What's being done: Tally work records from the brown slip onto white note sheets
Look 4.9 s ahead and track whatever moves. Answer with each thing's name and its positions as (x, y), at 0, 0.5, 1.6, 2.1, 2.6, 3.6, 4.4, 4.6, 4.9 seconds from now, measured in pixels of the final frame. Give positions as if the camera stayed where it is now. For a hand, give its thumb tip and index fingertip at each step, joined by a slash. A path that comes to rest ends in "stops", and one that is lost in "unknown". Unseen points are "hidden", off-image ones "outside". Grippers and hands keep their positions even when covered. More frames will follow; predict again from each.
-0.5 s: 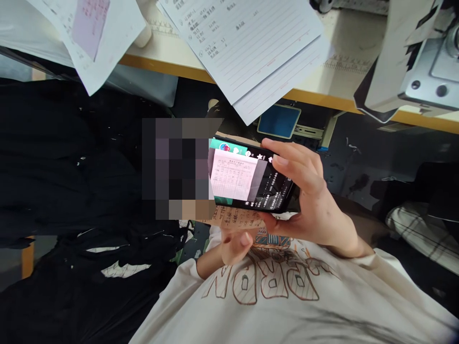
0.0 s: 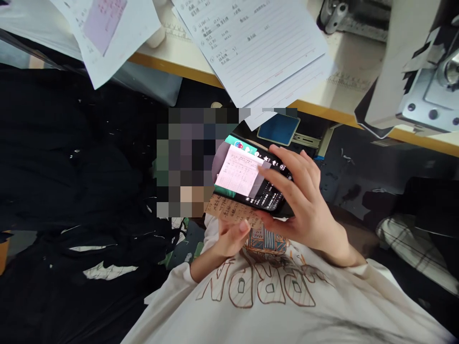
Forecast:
black smartphone: (237, 171) (241, 171) (247, 170) (245, 170) (243, 171) (260, 184) (263, 166) (252, 168) (247, 168)
brown handwritten paper slip: (222, 206) (209, 189) (210, 180) (209, 181) (206, 181) (239, 150) (233, 146) (232, 139) (227, 137)
left hand: (237, 219)/(251, 195) (210, 198)/(224, 179) (219, 196)/(231, 178) (216, 197)/(226, 175) (213, 198)/(225, 177) (246, 177)/(248, 174) (229, 162)/(239, 159) (231, 163)/(247, 161) (227, 165)/(244, 159)
right hand: (256, 209)/(256, 171) (251, 230)/(270, 176) (244, 238)/(242, 202) (243, 235)/(245, 195) (242, 239)/(244, 197) (258, 205)/(268, 181) (258, 193)/(272, 168) (248, 194)/(261, 170) (244, 193)/(259, 166)

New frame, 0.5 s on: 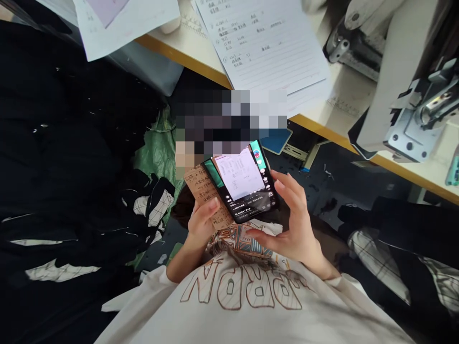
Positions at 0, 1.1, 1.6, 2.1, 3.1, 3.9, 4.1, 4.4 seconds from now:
black smartphone: (237, 173) (246, 173) (244, 172) (242, 173) (252, 188) (257, 171) (246, 172) (243, 171)
brown handwritten paper slip: (204, 187) (207, 178) (205, 179) (203, 179) (235, 153) (231, 148) (230, 140) (227, 138)
left hand: (207, 196)/(220, 179) (217, 196)/(228, 178) (214, 196)/(224, 175) (210, 197)/(223, 177) (240, 180)/(242, 177) (225, 163)/(235, 161) (227, 164)/(243, 164) (223, 165)/(241, 162)
right hand: (245, 232)/(275, 180) (237, 240)/(242, 203) (237, 237)/(246, 196) (235, 241)/(245, 198) (248, 209)/(260, 186) (250, 196)/(267, 174) (240, 196)/(256, 175) (237, 196)/(255, 171)

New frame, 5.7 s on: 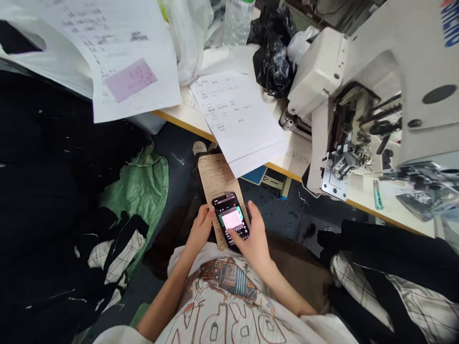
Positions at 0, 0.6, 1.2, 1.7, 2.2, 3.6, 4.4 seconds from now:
white note sheets: (238, 119) (239, 118) (237, 110) (243, 112) (242, 106) (246, 101) (246, 101)
white pen: hidden hidden (241, 136) (262, 121) (264, 118) (256, 110) (259, 109)
left hand: (214, 207)/(216, 210) (217, 163)/(215, 144) (214, 77)/(213, 81) (221, 79)/(221, 77) (219, 66)/(220, 66) (220, 59)/(218, 71) (220, 56)/(217, 74)
right hand: (231, 228)/(247, 203) (251, 162)/(252, 146) (249, 140)/(240, 137) (258, 115)/(259, 119) (252, 104)/(249, 106) (236, 121)/(241, 125) (239, 118)/(245, 124)

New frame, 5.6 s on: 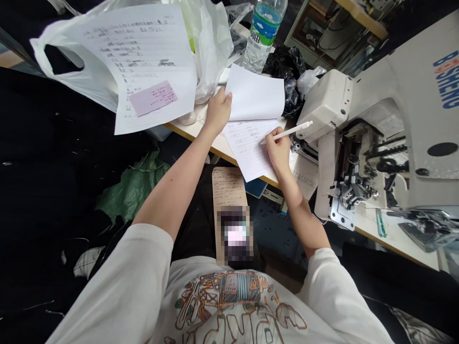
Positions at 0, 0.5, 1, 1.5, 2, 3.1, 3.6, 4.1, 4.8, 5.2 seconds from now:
black smartphone: (235, 235) (235, 235) (235, 235) (235, 235) (235, 235) (238, 234) (241, 247) (244, 243) (243, 249) (238, 273)
brown handwritten paper slip: (229, 203) (229, 203) (229, 203) (229, 203) (229, 203) (228, 203) (222, 209) (216, 215) (215, 206) (219, 208)
white note sheets: (253, 121) (253, 121) (253, 121) (254, 123) (247, 135) (256, 149) stops
white pen: (286, 133) (285, 133) (287, 133) (262, 147) (277, 144) (257, 140) stops
left hand: (232, 92)/(234, 97) (237, 90)/(235, 94) (235, 93)/(234, 95) (235, 88)/(237, 95) (240, 133)/(238, 147) (228, 233)/(233, 229) unknown
right hand: (268, 134)/(273, 141) (267, 137)/(271, 142) (269, 136)/(272, 143) (274, 144)/(268, 139) (280, 129)/(281, 121) (232, 265)/(252, 232) (239, 277)/(257, 233) (233, 268)/(257, 228) (232, 261)/(252, 241) (263, 241)/(252, 226)

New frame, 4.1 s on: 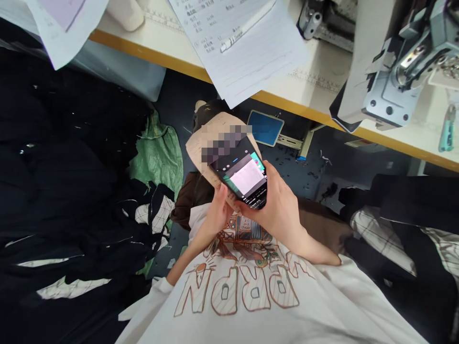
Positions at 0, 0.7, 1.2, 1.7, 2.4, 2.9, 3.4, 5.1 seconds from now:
black smartphone: (244, 175) (253, 188) (237, 202) stops
brown handwritten paper slip: (214, 156) (211, 144) (215, 146) (210, 151) (195, 120) (213, 116) (213, 112) (218, 113)
left hand: (233, 183)/(237, 171) (187, 157)/(200, 150) (186, 151)/(202, 143) (168, 143)/(173, 127) (110, 62)/(115, 48) unknown
right hand: (237, 200)/(259, 159) (244, 200)/(263, 181) (265, 170)/(254, 159) (229, 168)/(232, 163) (241, 181)/(243, 179) (256, 187)/(260, 188) (254, 193)/(260, 192) (252, 189)/(257, 188)

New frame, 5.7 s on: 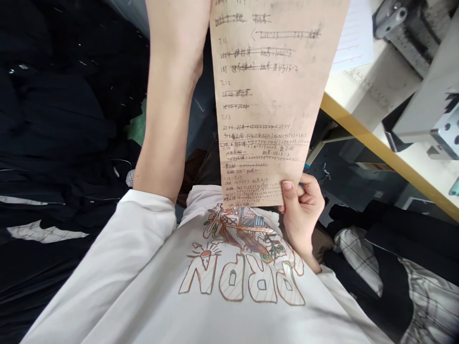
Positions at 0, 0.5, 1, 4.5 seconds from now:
brown handwritten paper slip: (270, 91) (268, 78) (265, 73) (264, 160)
right hand: (283, 180)/(284, 181) (285, 175)/(285, 176) (285, 178)/(282, 181) (341, 73)/(291, 103)

